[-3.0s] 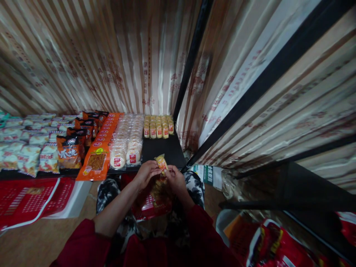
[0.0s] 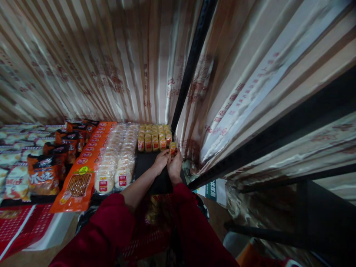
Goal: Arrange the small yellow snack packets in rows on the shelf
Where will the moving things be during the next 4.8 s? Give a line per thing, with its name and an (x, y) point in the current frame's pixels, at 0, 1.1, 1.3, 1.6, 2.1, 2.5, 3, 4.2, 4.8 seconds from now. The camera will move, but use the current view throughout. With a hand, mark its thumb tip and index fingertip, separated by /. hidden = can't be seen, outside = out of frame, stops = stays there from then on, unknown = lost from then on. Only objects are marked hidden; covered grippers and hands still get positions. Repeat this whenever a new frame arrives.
left hand: (169, 156)/(171, 150) (166, 154)/(167, 149) (166, 154)/(167, 149) (165, 154)/(168, 148) (165, 153)/(168, 148) (164, 153)/(166, 146) (164, 153)/(166, 146) (166, 159)/(170, 153) (157, 172)/(160, 170)
right hand: (171, 156)/(176, 148) (170, 151)/(172, 146) (170, 150)/(172, 144) (170, 150)/(170, 143) (170, 150)/(169, 144) (169, 151)/(167, 144) (169, 152)/(166, 145) (168, 156)/(164, 150) (160, 170)/(156, 166)

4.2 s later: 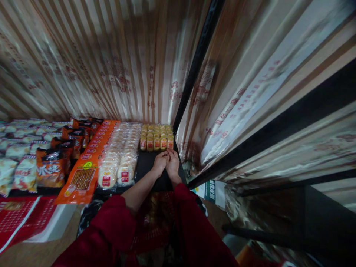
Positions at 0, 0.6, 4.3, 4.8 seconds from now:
left hand: (167, 158)/(171, 152) (158, 170)/(161, 168) unknown
right hand: (169, 156)/(166, 149) (161, 168)/(157, 164) unknown

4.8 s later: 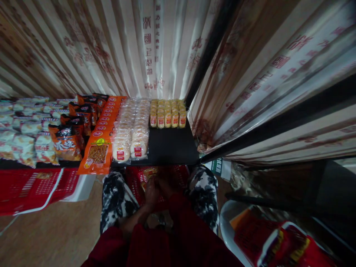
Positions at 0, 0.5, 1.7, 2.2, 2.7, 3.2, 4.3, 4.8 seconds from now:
small yellow snack packet: hidden hidden hidden (160, 180) (161, 178) (162, 178) (165, 171) (164, 160)
left hand: (155, 185)/(158, 177) (157, 188)/(159, 178) (157, 195)/(162, 182) (157, 197)/(163, 185) (155, 199)/(160, 184) (158, 193)/(159, 181) (164, 181)/(163, 174) (161, 170)/(162, 161)

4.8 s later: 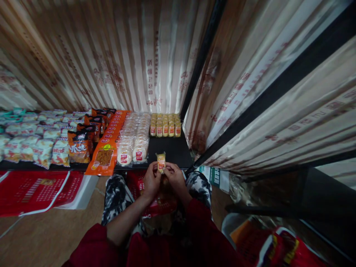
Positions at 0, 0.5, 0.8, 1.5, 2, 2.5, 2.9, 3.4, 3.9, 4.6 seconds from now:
small yellow snack packet: (161, 162) (161, 153) (160, 148) (156, 141) (155, 137) (154, 134) stops
left hand: (159, 171)/(159, 163) (159, 163)/(159, 154) (160, 159)/(158, 151) (159, 149)/(160, 145) unknown
right hand: (164, 168)/(163, 164) (163, 158)/(162, 155) (162, 152)/(161, 151) (159, 146)/(158, 144) (159, 142)/(156, 140) (158, 141)/(156, 138) (158, 141)/(155, 136) (159, 140)/(157, 134) (159, 141)/(157, 135) (160, 151)/(156, 146)

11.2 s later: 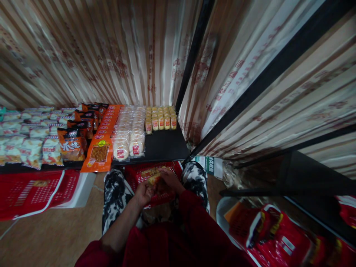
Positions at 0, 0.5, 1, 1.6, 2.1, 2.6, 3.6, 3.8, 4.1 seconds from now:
small yellow snack packet: (154, 179) (154, 179) (156, 176) (158, 173) (158, 168) (159, 162) (161, 142) (159, 137) (158, 133)
left hand: (151, 182)/(152, 181) (150, 180)/(151, 179) (150, 180)/(153, 178) (156, 174)/(153, 174) unknown
right hand: (162, 174)/(158, 171) (162, 175)/(159, 175) (165, 176)/(161, 176) (164, 175)/(163, 174) (164, 174)/(162, 172) (164, 169)/(162, 166) (163, 148)/(162, 147) (162, 143)/(162, 142) (161, 137)/(160, 137)

